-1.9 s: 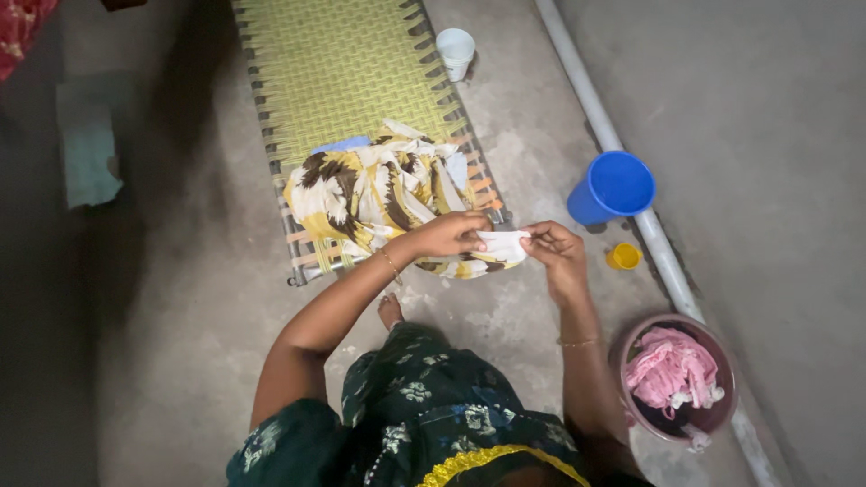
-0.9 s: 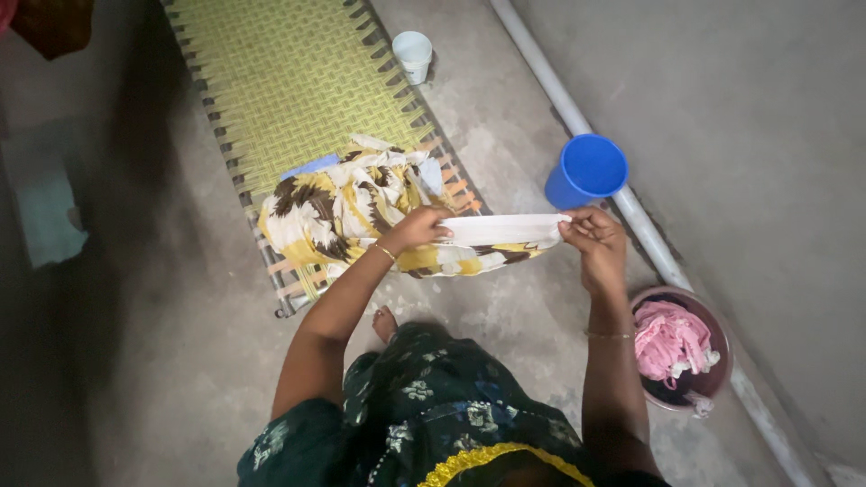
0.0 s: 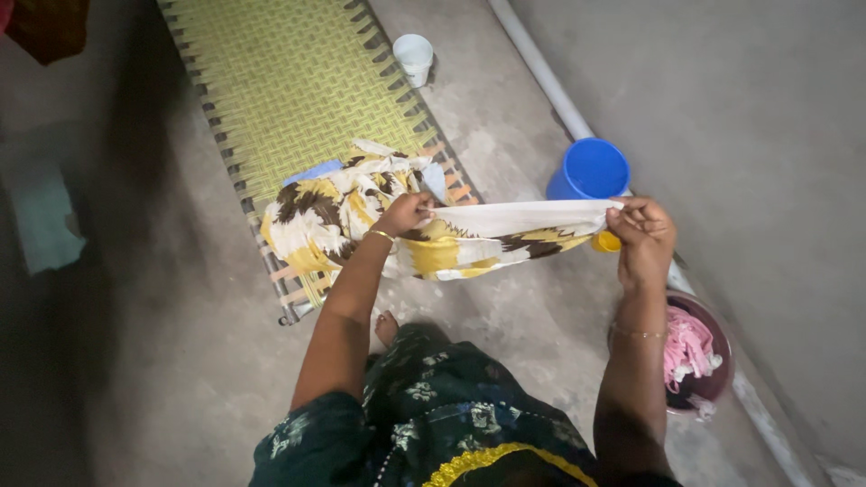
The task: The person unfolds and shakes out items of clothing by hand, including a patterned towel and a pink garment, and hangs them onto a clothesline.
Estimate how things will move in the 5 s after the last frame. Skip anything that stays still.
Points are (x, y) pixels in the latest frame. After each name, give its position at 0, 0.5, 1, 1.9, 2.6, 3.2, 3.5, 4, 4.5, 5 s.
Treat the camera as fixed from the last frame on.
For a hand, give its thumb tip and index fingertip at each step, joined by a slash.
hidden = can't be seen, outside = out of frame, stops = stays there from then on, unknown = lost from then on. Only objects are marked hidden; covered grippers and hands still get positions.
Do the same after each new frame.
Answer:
white, yellow and brown patterned cloth: (426, 237) (387, 172) (283, 38) (386, 93) (401, 120) (376, 111) (371, 105) (373, 110) stops
left hand: (433, 215)/(428, 209) (291, 69)/(295, 60) outside outside/(310, 1) (382, 52)/(387, 54) (364, 55)/(357, 51) (362, 51)/(354, 45) (350, 87)/(352, 79) (355, 82)/(347, 81) (357, 99)/(355, 95)
right hand: (611, 212)/(620, 203) (537, 59)/(541, 49) outside outside (399, 29)/(392, 26) outside outside outside outside outside

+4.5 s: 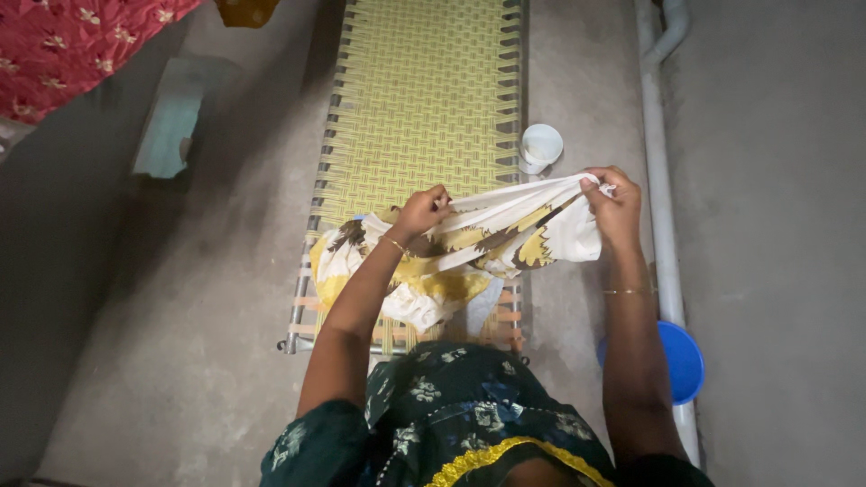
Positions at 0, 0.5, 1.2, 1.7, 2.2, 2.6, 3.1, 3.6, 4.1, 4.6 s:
white, yellow and brown patterned cloth: (453, 254) (453, 256) (465, 250) (463, 256) (459, 247) (425, 286) (432, 279) (450, 266) (435, 227) (450, 254)
left hand: (451, 208)/(444, 203) (446, 219)/(447, 213) (477, 226)/(454, 185) (443, 216)/(441, 200) (397, 199)/(399, 197) (444, 206)/(447, 197) (433, 215)/(434, 218) (395, 221)/(394, 224) (315, 120)/(307, 77) (370, 194)/(361, 181)
right hand: (582, 181)/(581, 178) (586, 179)/(583, 177) (595, 186)/(594, 181) (616, 178)/(615, 173) (599, 152)/(602, 148) (449, 213)/(448, 185) (477, 211)/(480, 201) (571, 180)/(574, 172) (570, 152)/(577, 147) (574, 151)/(580, 145)

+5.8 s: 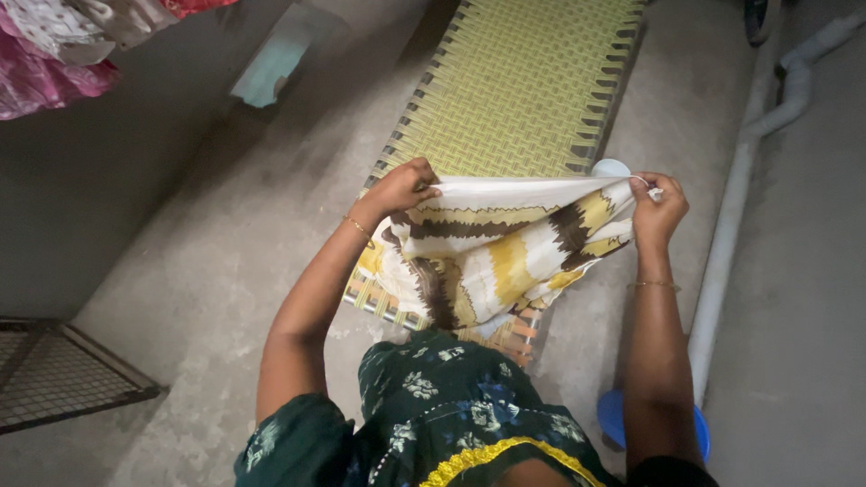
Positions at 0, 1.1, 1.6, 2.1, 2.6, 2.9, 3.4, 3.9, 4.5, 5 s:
white, yellow and brown patterned cloth: (494, 246) (465, 266) (457, 272) (464, 270) (470, 253) (472, 252) (475, 262) stops
left hand: (440, 195)/(435, 186) (480, 196)/(482, 194) (491, 217)/(499, 214) (479, 224)/(478, 214) (455, 167)/(458, 158) (463, 185)/(461, 168) (442, 207)/(449, 208) (466, 232)/(464, 223) (449, 213)/(456, 187) (451, 206)/(452, 186)
right hand: (633, 182)/(639, 176) (520, 200)/(525, 171) (508, 217)/(512, 210) (536, 219)/(541, 212) (567, 201)/(575, 194) (576, 190)/(582, 182) (592, 192)/(595, 185) (604, 198)/(605, 190) (590, 204)/(595, 197) (588, 202)/(592, 196)

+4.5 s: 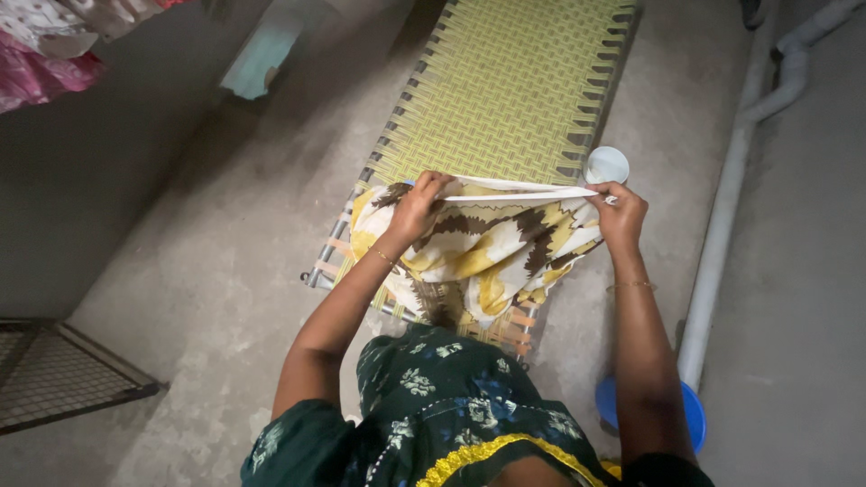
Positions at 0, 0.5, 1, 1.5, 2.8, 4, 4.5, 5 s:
white, yellow and brown patterned cloth: (474, 250) (473, 252) (471, 252) (473, 252) (473, 253) (479, 252) (446, 261) (486, 247)
left hand: (446, 205)/(452, 179) (447, 198)/(448, 177) (437, 197)/(445, 186) (440, 201)/(441, 193) (445, 228)/(448, 224) (420, 203)/(415, 196) (492, 199)/(491, 194) (442, 234)/(437, 226)
right hand: (588, 193)/(593, 186) (586, 192)/(590, 185) (586, 187)/(588, 182) (580, 189)/(584, 183) (589, 184)/(593, 178) (595, 189)/(600, 183) (495, 210)/(494, 192) (616, 150)/(618, 144)

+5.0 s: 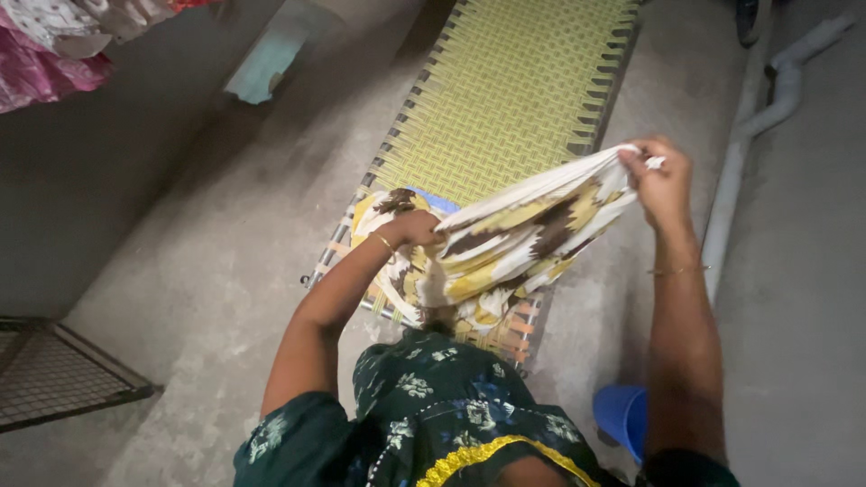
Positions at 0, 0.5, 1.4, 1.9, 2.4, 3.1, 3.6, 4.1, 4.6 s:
white, yellow and brown patterned cloth: (487, 250) (496, 145) (486, 213) (485, 215) (479, 210) (481, 218) (481, 218) (471, 226) (478, 232)
right hand: (616, 156)/(618, 151) outside (639, 94)/(641, 88) (649, 123)/(652, 114) (635, 131)/(639, 123) (601, 163)/(599, 153) (634, 159)/(635, 152) (624, 152)/(626, 145) (622, 141)/(627, 136)

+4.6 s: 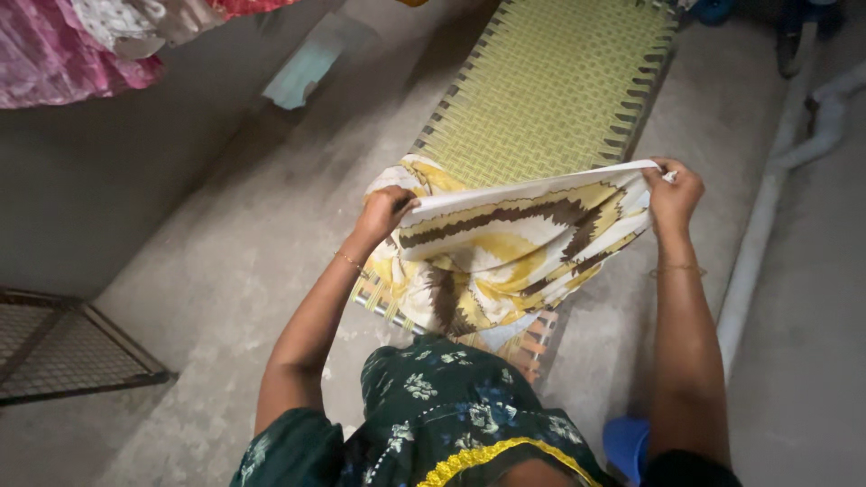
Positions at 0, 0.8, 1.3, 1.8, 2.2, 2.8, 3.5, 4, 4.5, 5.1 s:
white, yellow and brown patterned cloth: (494, 248) (458, 264) (509, 225) (488, 228) (488, 234) (477, 248) (458, 252) (457, 243) (464, 242) (474, 247)
left hand: (418, 206)/(414, 200) (485, 237)/(479, 218) (365, 301)/(358, 293) (250, 241)/(249, 236) (283, 275)/(275, 259) (324, 237)/(322, 230) (465, 206)/(469, 198) (508, 217)/(515, 215) (519, 228)/(528, 233) (550, 280)/(551, 266)
right hand: (646, 167)/(651, 162) (536, 171)/(539, 169) (762, 56)/(770, 59) (738, 87)/(741, 86) (742, 82)/(751, 79) (630, 125)/(648, 129) (541, 129)/(528, 127) (531, 205)/(536, 200) (530, 248)/(538, 236) (587, 244)/(585, 237)

